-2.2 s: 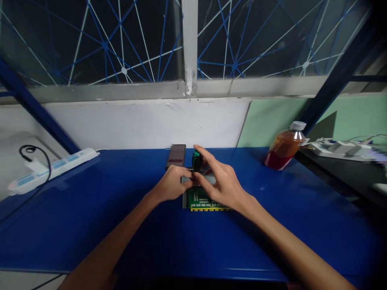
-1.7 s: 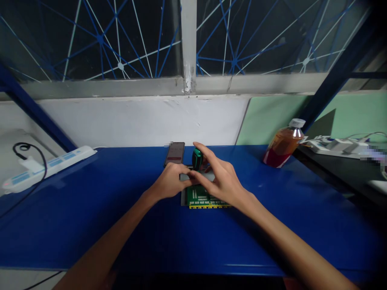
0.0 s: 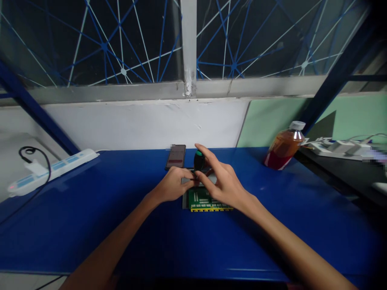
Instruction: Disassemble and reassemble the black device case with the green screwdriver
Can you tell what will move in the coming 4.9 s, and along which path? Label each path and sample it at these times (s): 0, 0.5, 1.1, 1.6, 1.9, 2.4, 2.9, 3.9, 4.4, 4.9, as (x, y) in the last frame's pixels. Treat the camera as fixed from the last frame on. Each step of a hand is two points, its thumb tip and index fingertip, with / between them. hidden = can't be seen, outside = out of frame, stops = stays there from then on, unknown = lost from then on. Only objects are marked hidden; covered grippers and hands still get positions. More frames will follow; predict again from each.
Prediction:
green and black screwdriver: (199, 163) (198, 164) (196, 164) (195, 162) (197, 162) (247, 174) (236, 168) stops
black base with green circuit board and yellow ports: (209, 198) (209, 198) (209, 198) (209, 198) (209, 198) (209, 198) (211, 198) (210, 180) (211, 170) (206, 172)
left hand: (199, 182)/(200, 187) (197, 181)/(199, 188) (199, 181)/(197, 191) (199, 180)/(195, 191) (199, 186)/(202, 184) (197, 201)/(197, 185) (207, 218)/(210, 191) (197, 169)/(201, 172) (194, 172)/(195, 172) (191, 185)/(190, 172)
right hand: (202, 174)/(198, 146) (201, 176)/(197, 147) (199, 174)/(196, 148) (199, 174)/(196, 148) (198, 172)/(198, 147) (242, 171)/(239, 159) (237, 173)/(237, 158) (231, 179)/(233, 181) (233, 166)/(232, 174) (221, 186)/(226, 157)

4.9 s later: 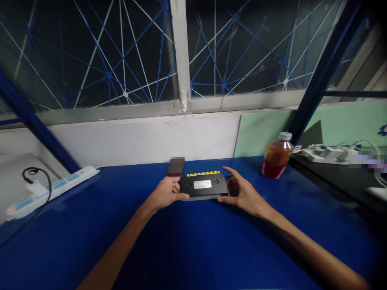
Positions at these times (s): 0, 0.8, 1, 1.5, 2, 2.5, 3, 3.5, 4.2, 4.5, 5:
black base with green circuit board and yellow ports: (204, 185) (203, 194) (202, 194) (203, 193) (202, 195) (204, 199) (205, 196) stops
left hand: (190, 199)/(190, 186) (189, 212)/(181, 198) (189, 211)/(181, 197) (188, 209)/(185, 191) (189, 212)/(185, 194) (189, 214)/(186, 195) (191, 213)/(189, 190) stops
right hand: (219, 198)/(223, 168) (220, 205)/(219, 182) (220, 206)/(219, 182) (220, 205)/(219, 182) (218, 200)/(219, 189) (220, 216)/(219, 189) (222, 210)/(222, 186) (220, 207)/(219, 186) stops

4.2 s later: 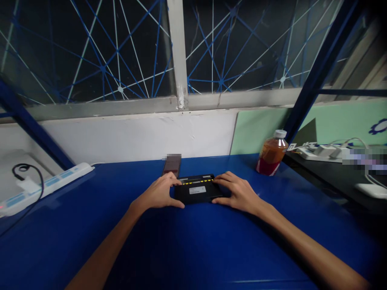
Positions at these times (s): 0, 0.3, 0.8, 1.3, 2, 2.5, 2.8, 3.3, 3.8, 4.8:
left hand: (184, 208)/(183, 187) (184, 206)/(182, 185) (185, 207)/(184, 185) (186, 204)/(186, 183) (190, 208)/(188, 183) (192, 212)/(193, 184) (192, 215)/(191, 189) (193, 217)/(191, 188) (193, 216)/(191, 188) (194, 208)/(193, 187)
right hand: (214, 202)/(213, 182) (214, 199)/(213, 181) (214, 201)/(214, 183) (216, 199)/(216, 182) (218, 197)/(216, 182) (217, 204)/(216, 186) (217, 209)/(215, 188) (216, 211)/(213, 187) (216, 211)/(214, 186) (215, 207)/(214, 184)

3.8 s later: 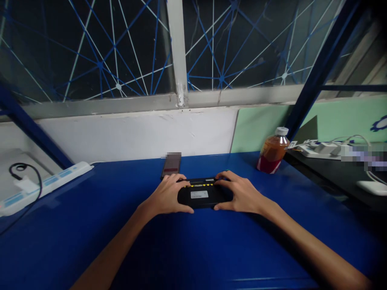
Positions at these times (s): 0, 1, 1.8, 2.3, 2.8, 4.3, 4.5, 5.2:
left hand: (194, 214)/(191, 186) (195, 206)/(194, 185) (197, 205)/(194, 185) (197, 206)/(193, 185) (197, 205)/(194, 184) (193, 211)/(194, 187) stops

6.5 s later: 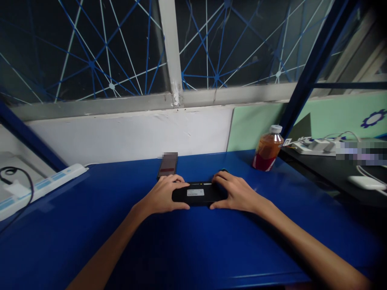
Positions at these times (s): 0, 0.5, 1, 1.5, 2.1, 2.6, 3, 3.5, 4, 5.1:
left hand: (190, 209)/(193, 187) (192, 209)/(190, 188) (191, 212)/(190, 189) (192, 212)/(189, 189) (193, 214)/(190, 190) (193, 216)/(192, 190) (193, 216)/(191, 190) (193, 216)/(193, 190) (194, 216)/(192, 190) (191, 217)/(193, 190)
right hand: (212, 208)/(212, 184) (212, 209)/(214, 185) (212, 213)/(216, 188) (213, 214)/(217, 189) (214, 216)/(218, 190) stops

